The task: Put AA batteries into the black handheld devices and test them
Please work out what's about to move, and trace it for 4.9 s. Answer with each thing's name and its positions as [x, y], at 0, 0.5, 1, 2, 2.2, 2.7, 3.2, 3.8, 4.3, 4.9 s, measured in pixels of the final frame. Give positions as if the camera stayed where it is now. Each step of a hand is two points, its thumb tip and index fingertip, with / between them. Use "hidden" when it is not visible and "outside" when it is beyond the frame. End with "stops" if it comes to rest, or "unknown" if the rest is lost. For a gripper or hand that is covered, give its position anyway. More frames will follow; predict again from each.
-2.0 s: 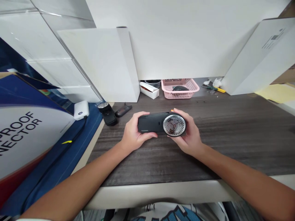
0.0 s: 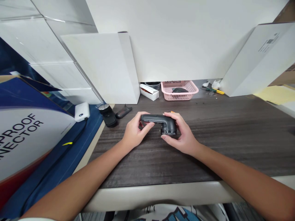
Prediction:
left hand: [153, 123]/[149, 116] [152, 122]/[150, 120] [152, 121]/[150, 122] [152, 120]/[150, 120] stops
right hand: [163, 136]/[165, 115] [163, 131]/[162, 116] [160, 135]/[159, 124] [160, 134]/[160, 123] [160, 134]/[160, 123] [159, 139]/[160, 124] [160, 135]/[160, 125] [160, 133]/[161, 127] [160, 136]/[160, 126] [159, 139]/[159, 124]

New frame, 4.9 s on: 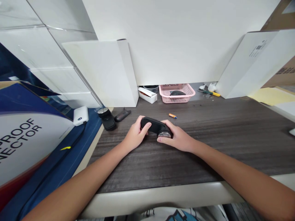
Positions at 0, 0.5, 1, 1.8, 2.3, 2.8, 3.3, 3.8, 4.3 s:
right hand: [158, 141]/[158, 127] [158, 139]/[159, 129] [159, 140]/[158, 127] [159, 138]/[157, 125] [161, 138]/[160, 130] [161, 138]/[159, 129] [160, 137]/[158, 129] [160, 138]/[158, 127] [160, 138]/[161, 132]

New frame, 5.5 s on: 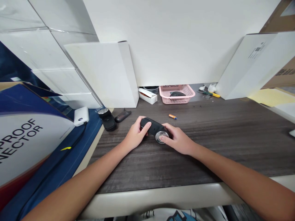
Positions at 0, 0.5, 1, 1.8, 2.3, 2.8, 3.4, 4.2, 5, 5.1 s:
left hand: [151, 123]/[149, 121] [157, 135]/[147, 111] stops
right hand: [159, 138]/[159, 132] [159, 135]/[158, 126] [159, 138]/[156, 124] stops

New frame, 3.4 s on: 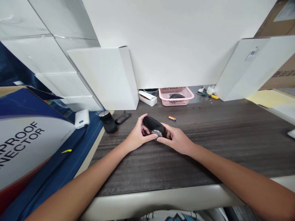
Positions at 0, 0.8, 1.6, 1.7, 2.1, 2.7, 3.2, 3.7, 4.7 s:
left hand: [157, 136]/[147, 115] [157, 136]/[147, 115] [158, 136]/[147, 115] [157, 135]/[147, 115] [158, 136]/[147, 115] [157, 136]/[147, 116] [157, 135]/[148, 118] [157, 135]/[149, 119] [157, 136]/[152, 122]
right hand: [158, 140]/[156, 126] [158, 141]/[156, 125] [158, 141]/[156, 125] [158, 141]/[156, 125] [158, 141]/[156, 125] [158, 140]/[156, 126] [159, 136]/[158, 129] stops

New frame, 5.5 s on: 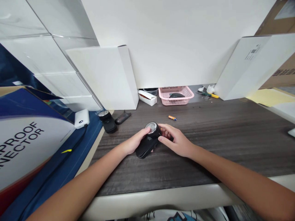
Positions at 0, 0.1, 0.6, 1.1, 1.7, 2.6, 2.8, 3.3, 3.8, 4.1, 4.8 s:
black lint remover with silver head: [148, 140] [148, 139] [147, 135] [145, 134] [146, 134] [148, 135] [147, 134] [145, 131] [145, 130] [145, 129] [154, 131]
black battery cover: hidden hidden hidden hidden hidden hidden hidden [143, 139] [143, 137] [143, 134] [152, 136]
left hand: [150, 127]/[158, 137] [148, 125]/[157, 137] [145, 118]/[155, 134] [144, 117]/[155, 131] [144, 117]/[154, 131] [147, 120]/[156, 126] [146, 120]/[156, 124] [153, 129]/[153, 130] [150, 129]/[155, 125] [147, 123]/[156, 125] [159, 133]/[158, 134]
right hand: [159, 138]/[155, 127] [161, 134]/[157, 125] [167, 125]/[166, 123] [165, 131]/[165, 129] [164, 132]/[166, 132] [164, 131]/[166, 132] [164, 132]/[166, 132] [164, 132]/[166, 133] [163, 127]/[163, 128] [163, 127]/[162, 128] [165, 126]/[163, 126]

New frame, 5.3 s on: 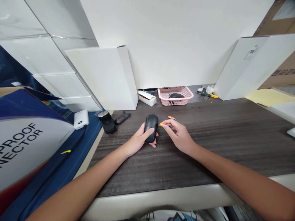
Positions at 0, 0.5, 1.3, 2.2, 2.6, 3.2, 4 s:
orange and blue AA battery: [163, 125] [163, 126] [161, 130] [152, 136] [152, 137] [154, 134] [155, 137]
orange and blue AA battery: [171, 117] [171, 117] [171, 117] [171, 117] [172, 120] [173, 126] [160, 142]
black battery cover: [150, 133] [151, 139] [151, 141] [166, 198] stops
left hand: [155, 128]/[154, 127] [159, 134]/[157, 127] [157, 133]/[157, 128] [156, 129]/[156, 129] [157, 131]/[155, 128] [155, 127]/[155, 128] [158, 132]/[156, 130]
right hand: [164, 126]/[161, 126] [165, 126]/[161, 127] [163, 130]/[163, 127] [164, 132]/[159, 122] [173, 123]/[176, 123] [174, 128]/[172, 127] [164, 143]/[169, 142]

